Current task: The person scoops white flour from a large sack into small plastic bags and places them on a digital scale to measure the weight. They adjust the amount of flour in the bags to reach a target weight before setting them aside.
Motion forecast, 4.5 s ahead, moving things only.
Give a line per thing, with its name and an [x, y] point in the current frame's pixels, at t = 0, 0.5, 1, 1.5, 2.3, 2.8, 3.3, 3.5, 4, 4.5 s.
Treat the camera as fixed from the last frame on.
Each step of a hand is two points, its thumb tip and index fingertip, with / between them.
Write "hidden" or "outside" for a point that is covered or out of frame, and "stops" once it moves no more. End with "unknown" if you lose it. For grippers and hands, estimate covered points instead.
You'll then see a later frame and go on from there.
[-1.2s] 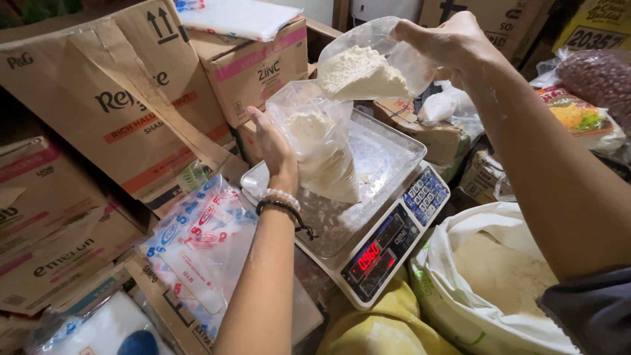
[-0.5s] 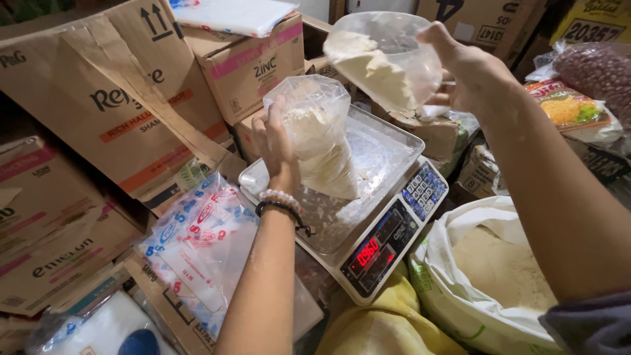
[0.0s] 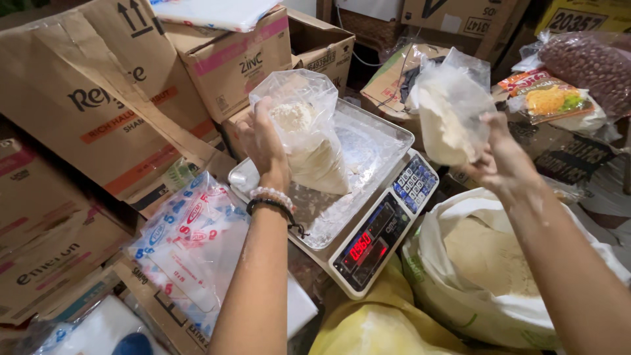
translucent plastic scoop: [452, 113] [484, 183] [494, 180] [533, 225] hidden hidden hidden hidden hidden hidden
small clear plastic bag of flour: [304, 133] [304, 134] [304, 134] [302, 133] [297, 133] [303, 132] [300, 133] [298, 130] [291, 120] [296, 120]
left hand: [263, 99]/[260, 110] [262, 104]/[256, 109] [253, 101]/[256, 111] [251, 97]/[253, 106] [231, 108]/[233, 113] [249, 96]/[252, 124] [259, 101]/[262, 116] [254, 99]/[259, 114] [238, 60]/[243, 82] [247, 89]/[243, 108]
right hand: [488, 110]/[471, 126] [512, 192]/[493, 200] [525, 196]/[497, 193] [537, 232]/[507, 223] [480, 182]/[469, 187] [365, 76]/[373, 109] [319, 103]/[330, 120] [320, 86]/[321, 97] [337, 46]/[331, 54] [333, 51]/[337, 67]

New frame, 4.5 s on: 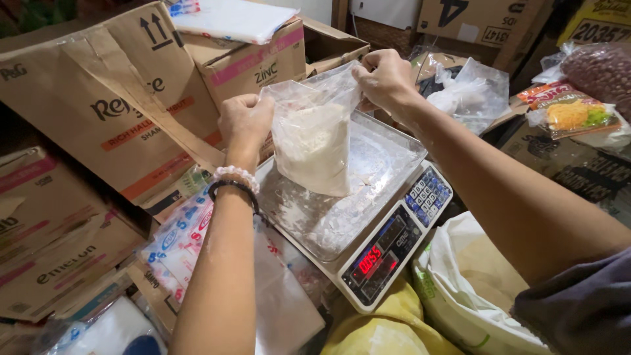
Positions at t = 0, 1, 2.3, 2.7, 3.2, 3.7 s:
left hand: [267, 103]/[263, 121] [312, 96]/[311, 85] [267, 141]/[252, 130] [298, 152]/[274, 132] [433, 215]/[428, 188] [482, 280]/[482, 252]
right hand: [353, 66]/[357, 82] [344, 111]/[344, 94] [359, 103]/[359, 90] [374, 113]/[374, 103] [435, 158]/[435, 148] [511, 220]/[520, 214]

